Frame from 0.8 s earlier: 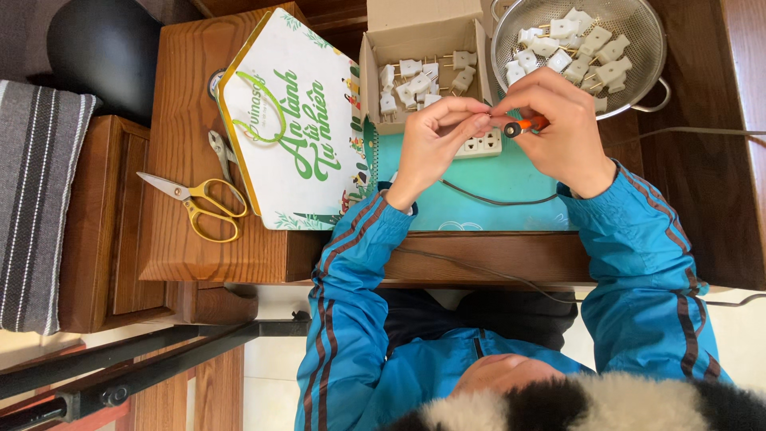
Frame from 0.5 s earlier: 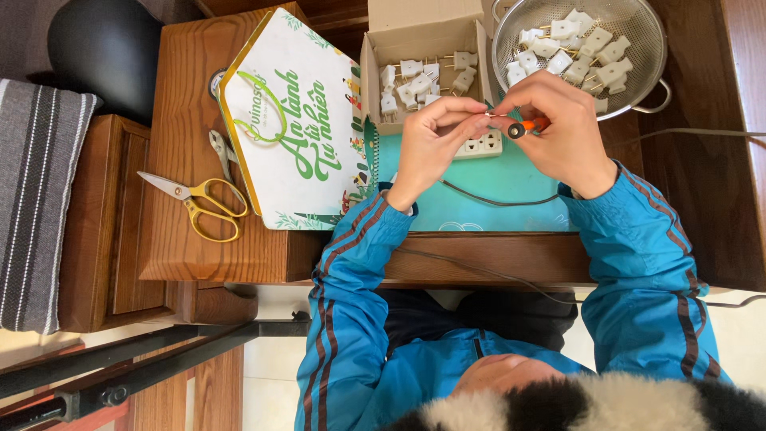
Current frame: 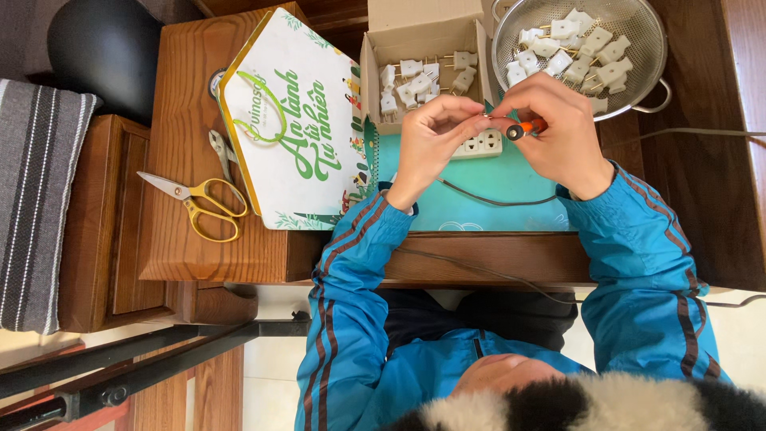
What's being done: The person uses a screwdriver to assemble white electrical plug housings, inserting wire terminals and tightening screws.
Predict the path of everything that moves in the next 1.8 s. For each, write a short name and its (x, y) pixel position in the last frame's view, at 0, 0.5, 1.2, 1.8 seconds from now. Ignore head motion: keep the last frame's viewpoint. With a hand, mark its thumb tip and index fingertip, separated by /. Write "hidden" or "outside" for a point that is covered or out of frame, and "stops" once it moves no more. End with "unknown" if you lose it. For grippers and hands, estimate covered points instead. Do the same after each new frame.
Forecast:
left hand: (486, 124)/(480, 113) (486, 124)/(487, 108) (484, 120)/(488, 103) (482, 118)/(484, 96)
right hand: (492, 116)/(497, 116) (495, 111)/(497, 112) (492, 112)/(496, 107) (503, 104)/(490, 98)

